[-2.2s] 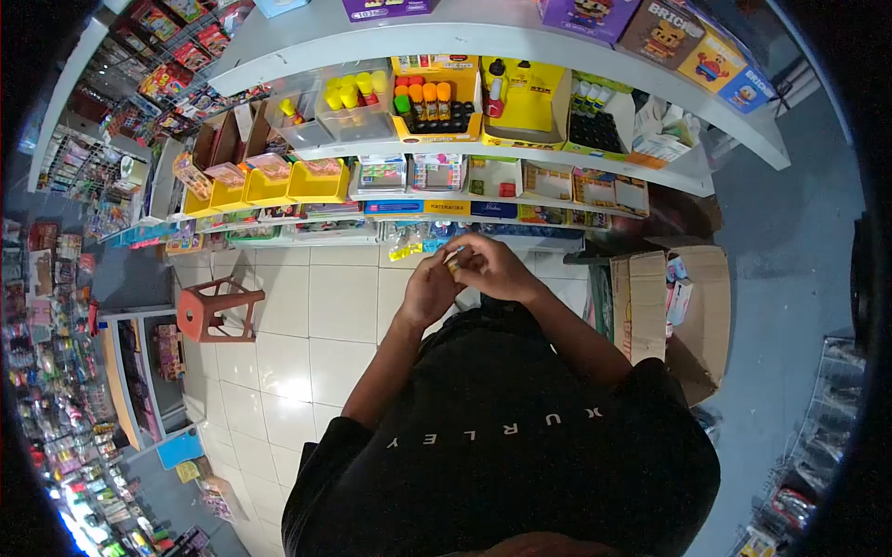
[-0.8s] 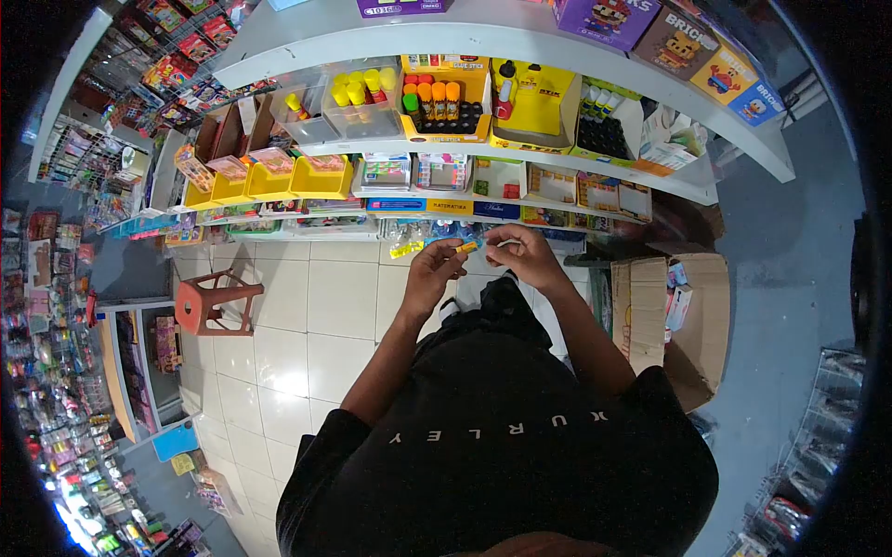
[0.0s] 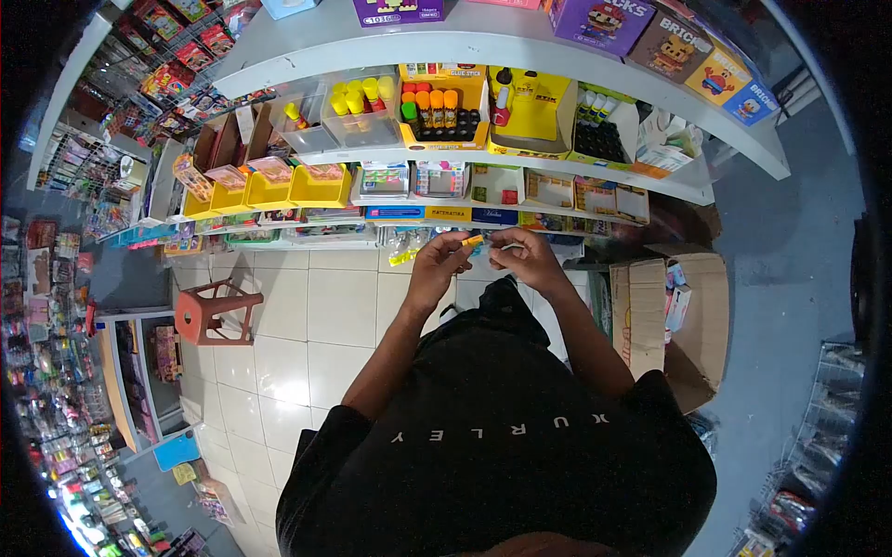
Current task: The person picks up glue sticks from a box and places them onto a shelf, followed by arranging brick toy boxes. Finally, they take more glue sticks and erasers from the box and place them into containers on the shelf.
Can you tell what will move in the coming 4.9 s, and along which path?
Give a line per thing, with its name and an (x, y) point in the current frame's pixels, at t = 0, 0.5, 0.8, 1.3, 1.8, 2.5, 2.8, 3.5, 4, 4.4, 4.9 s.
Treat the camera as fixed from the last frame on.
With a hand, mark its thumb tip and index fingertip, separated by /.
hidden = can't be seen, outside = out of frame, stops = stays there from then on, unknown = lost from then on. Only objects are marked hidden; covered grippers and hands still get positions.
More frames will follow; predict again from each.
small yellow-orange eraser: (472, 241) (470, 243) (469, 244) (480, 254) (559, 292) (594, 222) (592, 203) stops
left hand: (468, 249)/(469, 239) (465, 251)/(466, 240) (464, 252)/(464, 242) (472, 261)/(471, 244) (465, 270)/(461, 254) (535, 284)/(521, 269) (545, 301)/(528, 291) (551, 297)/(534, 288) (549, 299)/(535, 290) (554, 303)/(537, 295) (554, 309)/(539, 302)
right hand: (494, 251)/(490, 240) (492, 254)/(489, 242) (491, 255)/(487, 242) (483, 263)/(478, 249) (559, 292)/(562, 293) (596, 223)/(596, 223) (594, 203)/(594, 201) (593, 204)/(593, 207) (597, 216)/(598, 208) stops

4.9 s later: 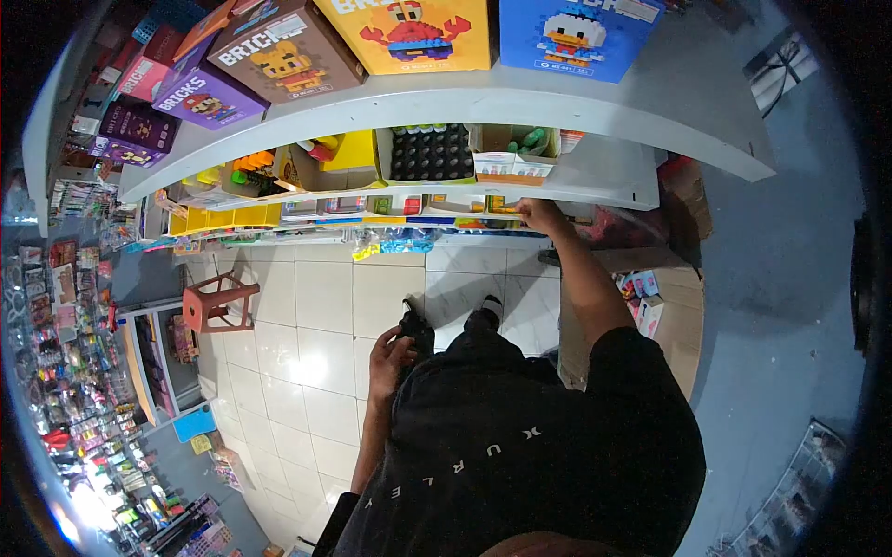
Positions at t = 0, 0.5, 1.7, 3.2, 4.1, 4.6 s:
left hand: (404, 340)/(400, 328) (404, 345)/(400, 333) (386, 300)/(394, 288) (532, 358)/(529, 344) (477, 377)/(472, 368) (485, 373)/(478, 364)
right hand: (524, 216)/(518, 212) (522, 218)/(516, 209) (484, 357)/(493, 348) (592, 394)/(596, 391) (581, 371)/(584, 372) (581, 382)/(584, 383)

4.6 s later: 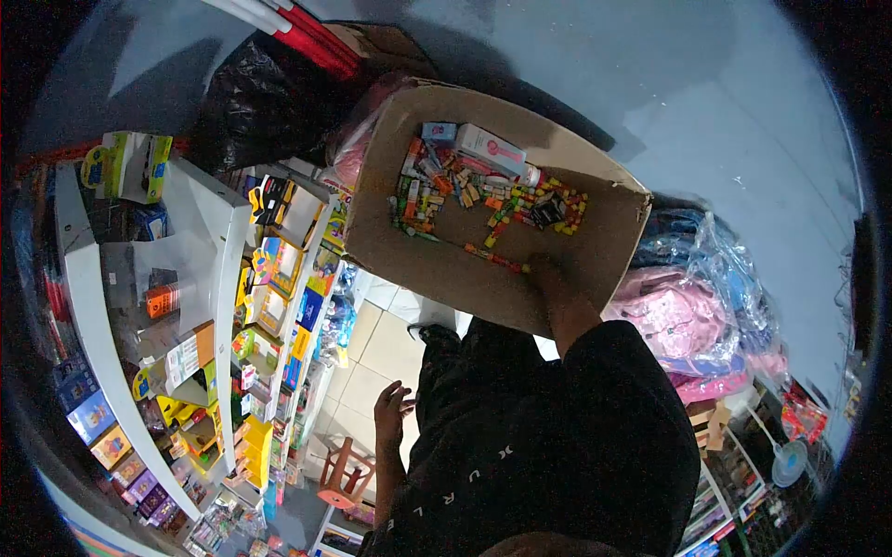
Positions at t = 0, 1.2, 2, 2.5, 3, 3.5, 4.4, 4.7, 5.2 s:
red glue stick with yellow cap: hidden hidden hidden (316, 462) (286, 487) (280, 490) (200, 501) (201, 489) (200, 481)
red glue stick with yellow cap: hidden hidden (489, 223) (303, 466) (290, 480) (263, 481) (204, 502) (201, 489) (199, 481)
left hand: (400, 391)/(400, 383) (401, 400)/(402, 396) (375, 379)/(370, 367) (322, 452)/(306, 442) (293, 490)/(298, 484) (290, 496)/(285, 482) (231, 497)/(209, 498) stops
right hand: (520, 262)/(528, 256) (483, 243)/(490, 236) (469, 229)/(470, 215) (308, 476)/(307, 466) (269, 475)/(273, 472) (273, 491)/(267, 483) (203, 502)/(194, 500) (204, 492)/(196, 485) (204, 485)/(196, 477)

